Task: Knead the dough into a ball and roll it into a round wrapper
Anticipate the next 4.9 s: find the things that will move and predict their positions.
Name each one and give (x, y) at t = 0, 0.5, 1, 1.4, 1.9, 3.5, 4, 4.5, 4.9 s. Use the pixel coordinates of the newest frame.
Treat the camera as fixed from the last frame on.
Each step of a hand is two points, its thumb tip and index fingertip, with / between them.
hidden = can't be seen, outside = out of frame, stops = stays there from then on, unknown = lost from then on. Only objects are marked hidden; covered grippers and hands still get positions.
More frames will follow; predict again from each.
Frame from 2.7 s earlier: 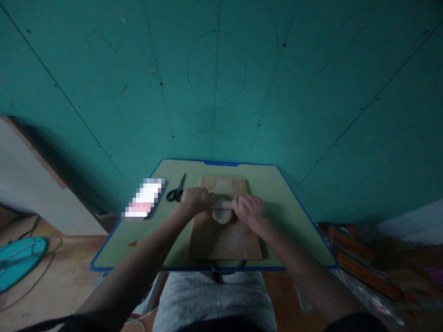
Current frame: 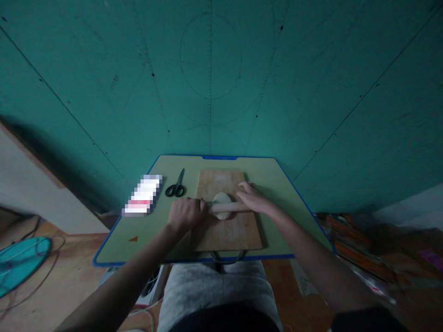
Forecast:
wooden rolling pin: (221, 207) (222, 210) (223, 214) (221, 221) (185, 183) (222, 200) (221, 200) (220, 202) (224, 204)
left hand: (201, 204)/(198, 210) (202, 199)/(201, 200) (208, 206)/(203, 197) (208, 227)/(204, 212) (186, 213)/(180, 211) (208, 194)/(206, 197) unknown
right hand: (239, 193)/(236, 189) (242, 200)/(239, 190) (243, 203)/(237, 197) (242, 211)/(236, 206) (234, 211)/(222, 190) (238, 183)/(235, 185) (239, 186)/(236, 183) (238, 191)/(236, 186) (241, 195)/(238, 185)

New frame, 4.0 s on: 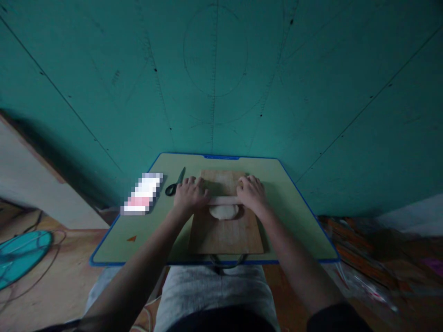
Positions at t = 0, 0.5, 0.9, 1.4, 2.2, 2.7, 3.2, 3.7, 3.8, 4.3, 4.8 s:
wooden rolling pin: (222, 200) (221, 203) (225, 204) (225, 207) (223, 214) (223, 219) (224, 222) (225, 206) stops
right hand: (241, 186)/(238, 184) (240, 192)/(238, 186) (243, 196)/(240, 185) (241, 200)/(239, 191) (239, 216)/(240, 200) (240, 226)/(241, 203) (246, 225)/(240, 210) (240, 196)/(245, 206) (239, 192)/(245, 203) (242, 194)/(239, 193) (239, 195)/(237, 181)

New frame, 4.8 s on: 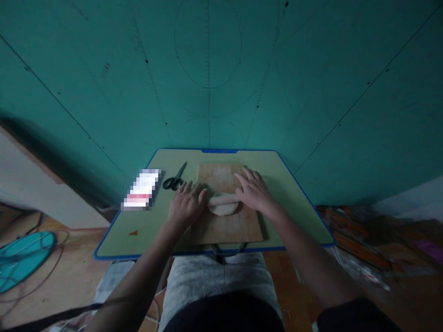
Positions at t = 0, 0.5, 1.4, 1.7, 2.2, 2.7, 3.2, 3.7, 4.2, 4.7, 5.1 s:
wooden rolling pin: (221, 200) (222, 203) (223, 210) (222, 212) (223, 207) (224, 205) (224, 206) (223, 202) (221, 201) (220, 203) (221, 195)
left hand: (204, 192)/(202, 186) (207, 199)/(201, 188) (213, 214)/(202, 195) (203, 219)/(203, 205) (204, 211)/(206, 210) (210, 205)/(213, 202) (216, 194)/(216, 182) (213, 196)/(211, 187) (213, 192)/(210, 182) (214, 188)/(210, 177) (213, 178)/(209, 173)
right hand: (238, 188)/(236, 175) (240, 190)/(236, 177) (243, 205)/(241, 192) (239, 206)/(239, 194) (238, 185)/(236, 187) (234, 184)/(233, 188) (233, 187)/(230, 189) (228, 183)/(227, 183) (227, 183)/(224, 179) (230, 189)/(226, 182) (230, 174)/(227, 174)

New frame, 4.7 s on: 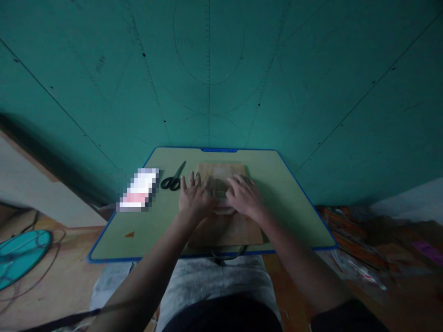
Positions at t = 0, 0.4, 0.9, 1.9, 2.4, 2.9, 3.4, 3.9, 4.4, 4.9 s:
wooden rolling pin: (219, 203) (220, 194) (220, 208) (220, 201) (221, 197) (221, 198) (221, 209) (220, 194) (229, 208) (221, 190)
left hand: (213, 188)/(209, 176) (213, 177)/(208, 172) (212, 198)/(209, 189) (213, 190)/(209, 184) (214, 183)/(211, 182) (213, 184)/(209, 181) (209, 200)/(210, 189) (216, 182)/(209, 178) (225, 224)/(219, 202) (216, 179)/(210, 176)
right hand: (229, 188)/(226, 182) (230, 173)/(227, 173) (230, 196)/(229, 190) (233, 190)/(232, 187) (234, 183)/(232, 179) (234, 185)/(233, 184) (230, 214)/(230, 195) (229, 179)/(230, 173) (238, 192)/(233, 183) (233, 176)/(230, 172)

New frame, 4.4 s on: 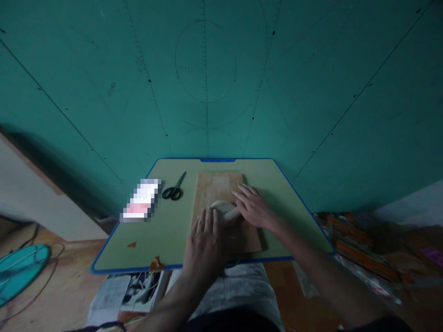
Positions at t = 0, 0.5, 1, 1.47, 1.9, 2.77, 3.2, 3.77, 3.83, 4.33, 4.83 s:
wooden rolling pin: (228, 217) (220, 199) (221, 217) (232, 208) (241, 193) (225, 215) (230, 212) (235, 210) (233, 213) (228, 207) (231, 205)
left hand: (224, 233)/(218, 211) (214, 188)/(209, 186) (209, 203)/(214, 195) (228, 191)/(226, 192) (206, 193)/(205, 183) (216, 196)/(218, 189) (226, 192)/(229, 187) (226, 190)/(224, 182) (225, 200)/(222, 191) (222, 197)/(217, 188) (225, 195)/(219, 186)
right hand: (236, 200)/(231, 191) (231, 185)/(228, 181) (231, 235)/(231, 212) (238, 214)/(237, 203) (254, 209)/(253, 207) (232, 227)/(230, 218) (237, 220)/(238, 204) (245, 209)/(244, 201) (242, 215)/(243, 205) (238, 203)/(240, 198) (242, 204)/(241, 196)

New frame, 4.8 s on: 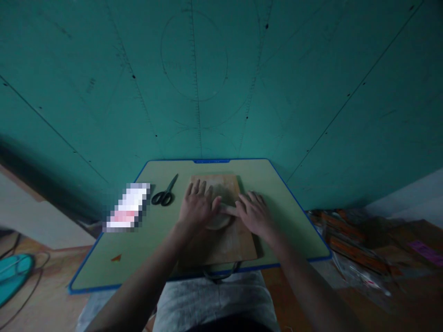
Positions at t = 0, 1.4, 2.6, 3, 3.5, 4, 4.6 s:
wooden rolling pin: (225, 209) (198, 222) (212, 205) (217, 209) (216, 217) (209, 224) (218, 238)
left hand: (218, 199)/(212, 189) (196, 256)/(201, 225) (187, 224)/(206, 206) (200, 204)/(206, 190) (203, 198)/(205, 190) (193, 223)/(194, 208) (200, 256)/(206, 245)
right hand: (237, 207)/(235, 199) (181, 200)/(173, 191) (231, 188)/(230, 193) (242, 199)/(240, 202) (231, 224)/(228, 207) (222, 240)/(222, 216) (236, 208)/(234, 215)

